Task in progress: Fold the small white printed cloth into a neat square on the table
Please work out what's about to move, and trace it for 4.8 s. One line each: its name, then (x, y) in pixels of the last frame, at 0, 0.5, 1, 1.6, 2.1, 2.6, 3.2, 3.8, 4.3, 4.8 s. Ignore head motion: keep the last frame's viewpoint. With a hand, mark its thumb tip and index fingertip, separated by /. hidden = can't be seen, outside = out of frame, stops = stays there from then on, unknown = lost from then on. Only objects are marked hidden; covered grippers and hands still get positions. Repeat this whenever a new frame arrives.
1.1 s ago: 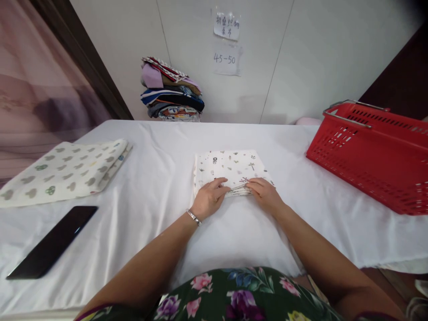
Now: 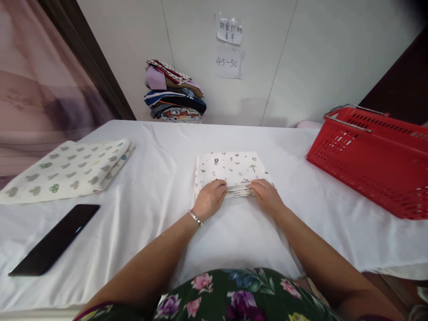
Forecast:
left hand: (226, 192)/(228, 191) (225, 192)/(229, 190) (226, 194)/(229, 192) (225, 194)/(229, 193) (225, 195)/(229, 193) (225, 195)/(228, 192) (225, 195)/(229, 194) (222, 194)/(220, 198) (210, 182)/(204, 192) (205, 183)/(199, 177)
right hand: (254, 189)/(247, 188) (253, 191)/(246, 188) (252, 191)/(245, 188) (250, 193)/(245, 190) (270, 189)/(264, 185) (273, 189)/(264, 185) (269, 191)/(261, 187) (256, 193)/(252, 194) (267, 183)/(266, 183) (269, 184)/(270, 173)

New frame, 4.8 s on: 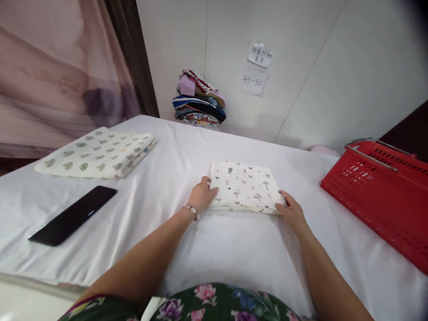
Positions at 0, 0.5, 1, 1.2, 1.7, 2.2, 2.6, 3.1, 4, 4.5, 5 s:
small white printed cloth: (244, 186) (253, 190) stops
left hand: (217, 189)/(212, 182) (233, 201)/(227, 198) (226, 196)/(227, 199) (226, 194)/(225, 197) (227, 195)/(224, 200) (225, 197)/(223, 203) (225, 197)/(223, 203) (225, 195)/(223, 202) (225, 190)/(223, 201) (226, 192)/(224, 202) (225, 199)/(225, 204)
right hand: (280, 203)/(282, 191) (275, 202)/(271, 197) (230, 209)/(234, 211) (231, 210)/(234, 212) (238, 204)/(236, 209) (238, 205)/(236, 209) (232, 209)/(235, 211) (237, 206)/(235, 210) (238, 206)/(237, 209) (237, 210)/(235, 207) (233, 214)/(233, 209)

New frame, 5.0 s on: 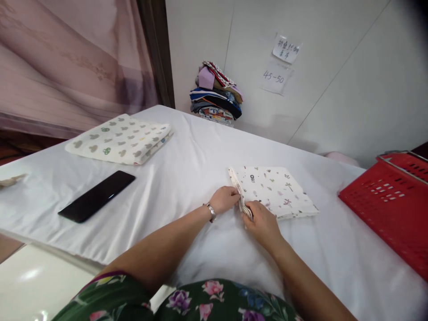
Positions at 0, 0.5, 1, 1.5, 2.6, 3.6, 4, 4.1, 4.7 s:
left hand: (237, 198)/(237, 203) (240, 195)/(239, 202) (237, 188)/(241, 190) (234, 172)/(228, 165) (228, 176)/(232, 167) (235, 180)/(230, 184) stops
right hand: (245, 213)/(245, 208) (251, 211)/(248, 207) (246, 216)/(242, 211) (242, 218)/(236, 206) (244, 222)/(233, 210) (243, 220)/(234, 207) (242, 220)/(235, 205) (242, 219)/(235, 205) (255, 207)/(250, 201)

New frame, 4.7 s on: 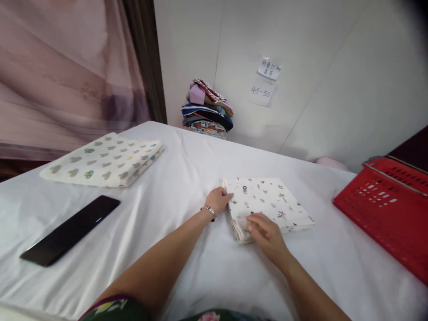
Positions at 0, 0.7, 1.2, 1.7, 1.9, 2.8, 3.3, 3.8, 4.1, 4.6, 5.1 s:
small white printed cloth: (263, 206) (252, 202) (236, 202) (237, 200) (238, 200) (240, 200) (241, 202) (247, 211) stops
left hand: (232, 195)/(226, 199) (225, 188)/(221, 176) (220, 179)/(219, 173) (280, 237)/(277, 216) (279, 239)/(277, 217) (284, 241)/(275, 226) (277, 235)/(273, 229) (272, 264)/(277, 249) (250, 245)/(243, 239) (248, 242)/(237, 232) (249, 242)/(238, 231)
right hand: (253, 226)/(247, 219) (283, 216)/(284, 210) (286, 213)/(281, 207) (283, 201)/(276, 195) (284, 200)/(276, 194) (282, 206)/(280, 208) (282, 205)/(280, 207) (277, 209)/(271, 206) (254, 235)/(254, 237) (254, 229)/(253, 237) (253, 231)/(252, 234)

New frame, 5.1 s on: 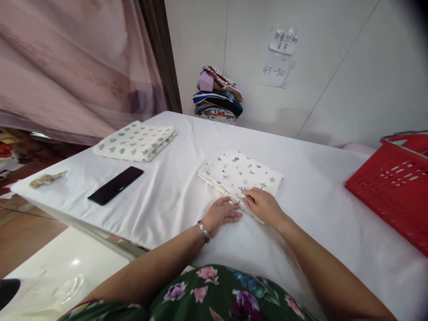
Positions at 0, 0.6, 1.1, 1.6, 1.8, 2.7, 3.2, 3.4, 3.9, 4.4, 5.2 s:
small white printed cloth: (241, 180) (241, 179) (240, 179) (240, 180) (241, 179) (253, 174) stops
left hand: (238, 205)/(232, 199) (239, 205)/(232, 199) (239, 206)/(236, 201) (237, 205)/(234, 203) (236, 203)/(234, 203) (223, 196)/(224, 195) (225, 194)/(225, 192) (225, 193)/(226, 192) (227, 189)/(225, 194) (226, 188)/(225, 195) (226, 194)/(226, 194)
right hand: (245, 199)/(245, 202) (243, 201)/(244, 203) (241, 204)/(244, 203) (246, 203)/(244, 203) (247, 203)/(246, 204) (282, 192)/(274, 186) (255, 194)/(247, 190) (237, 194)/(234, 197) (234, 189)/(230, 192) (233, 190)/(230, 191) (232, 193)/(228, 193)

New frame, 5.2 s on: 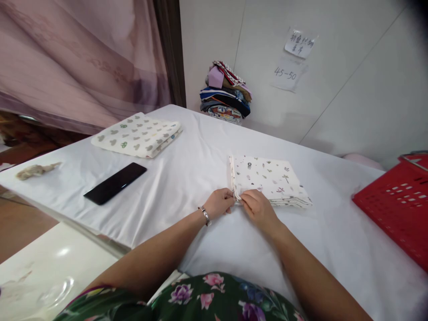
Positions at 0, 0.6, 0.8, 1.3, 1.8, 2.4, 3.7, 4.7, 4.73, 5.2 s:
left hand: (236, 201)/(235, 201) (236, 204)/(236, 200) (234, 204)/(236, 200) (236, 200)/(235, 200) (234, 201)/(234, 203) (235, 199)/(234, 199) (238, 199)/(237, 203) (233, 195)/(233, 196) (233, 195)/(233, 195) (242, 195)/(239, 195)
right hand: (244, 201)/(238, 200) (246, 197)/(243, 197) (244, 200)/(239, 198) (242, 199)/(240, 199) (240, 205)/(239, 198) (249, 198)/(246, 195) (251, 196)/(248, 193) (250, 196)/(245, 188) stops

